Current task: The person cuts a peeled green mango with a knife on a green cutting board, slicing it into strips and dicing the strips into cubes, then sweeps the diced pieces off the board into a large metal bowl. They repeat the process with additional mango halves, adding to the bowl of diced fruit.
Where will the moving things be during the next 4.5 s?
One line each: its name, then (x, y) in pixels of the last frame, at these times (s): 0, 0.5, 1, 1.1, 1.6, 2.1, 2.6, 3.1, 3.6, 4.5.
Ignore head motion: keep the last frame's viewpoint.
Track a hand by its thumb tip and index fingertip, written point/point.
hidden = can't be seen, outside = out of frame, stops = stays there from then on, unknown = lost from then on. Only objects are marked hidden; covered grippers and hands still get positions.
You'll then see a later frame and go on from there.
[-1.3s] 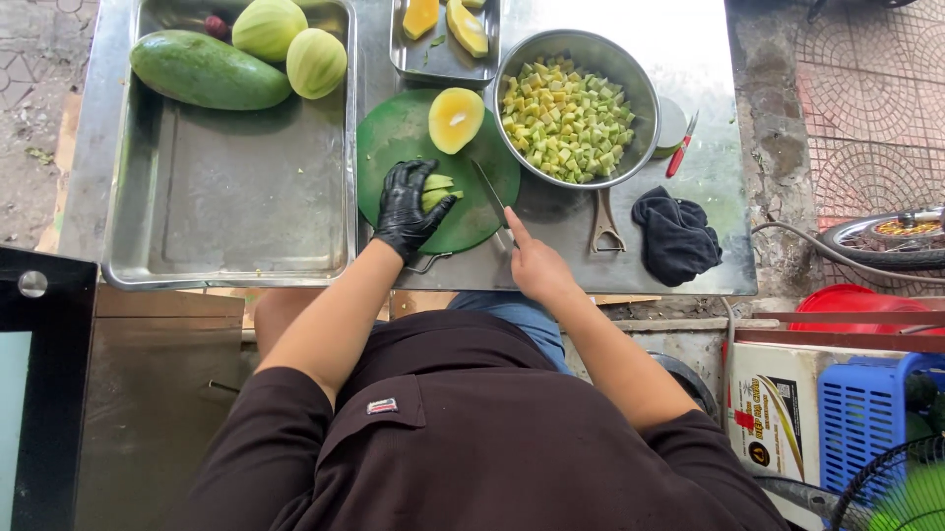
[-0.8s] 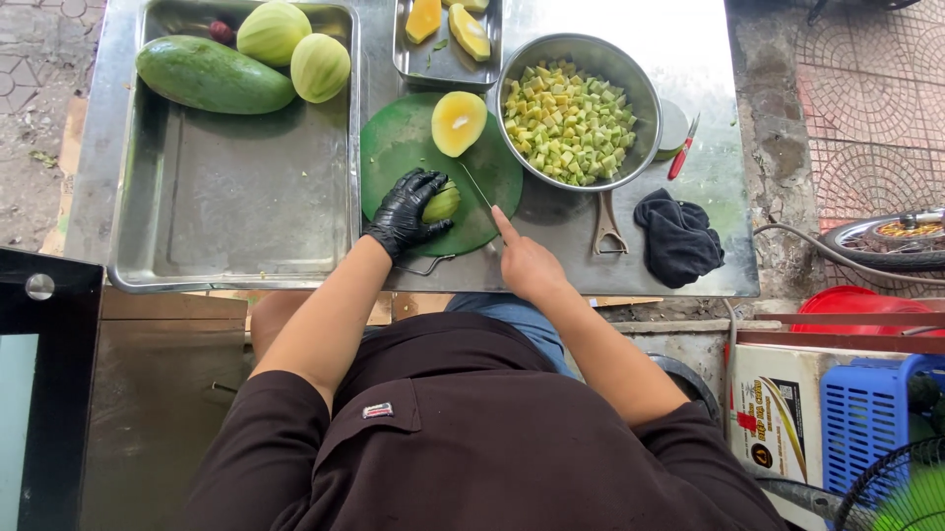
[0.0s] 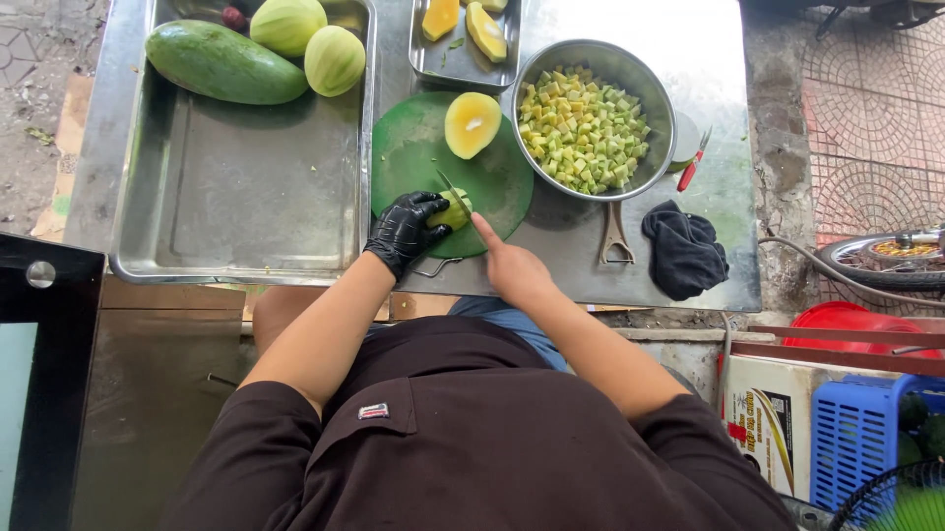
kitchen knife: (468, 211) (469, 215) (466, 204) (468, 206) (475, 221) (472, 225) (488, 214) (473, 229) (458, 218) (468, 230)
right hand: (492, 259)/(480, 213) (497, 258)/(482, 212) (488, 249)/(477, 201) (491, 253)/(480, 204) (495, 264)/(486, 214) (499, 270)/(487, 220) (507, 261)/(502, 212) (498, 272)/(486, 225) (476, 265)/(468, 218) (490, 273)/(481, 222)

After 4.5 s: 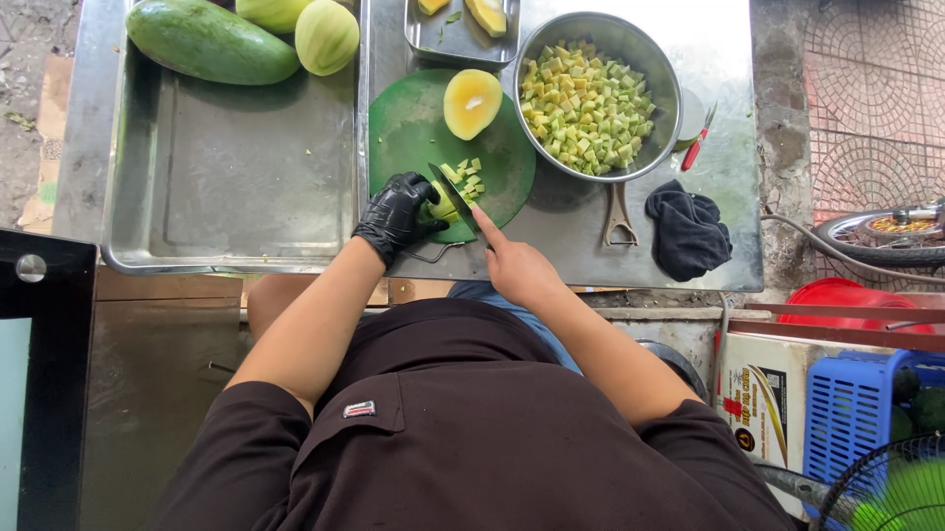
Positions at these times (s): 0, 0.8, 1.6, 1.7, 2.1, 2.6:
kitchen knife: (465, 211) (463, 216) (458, 209) (455, 209) (452, 194) (507, 197)
left hand: (441, 215)/(430, 202) (436, 219)/(436, 208) (432, 213)/(437, 205) (433, 213)/(438, 205) (438, 209)/(434, 201) (457, 194)/(444, 164)
right hand: (489, 255)/(479, 202) (489, 259)/(478, 209) (484, 254)/(472, 205) (483, 255)/(470, 204) (475, 241)/(463, 193) (523, 244)/(510, 208)

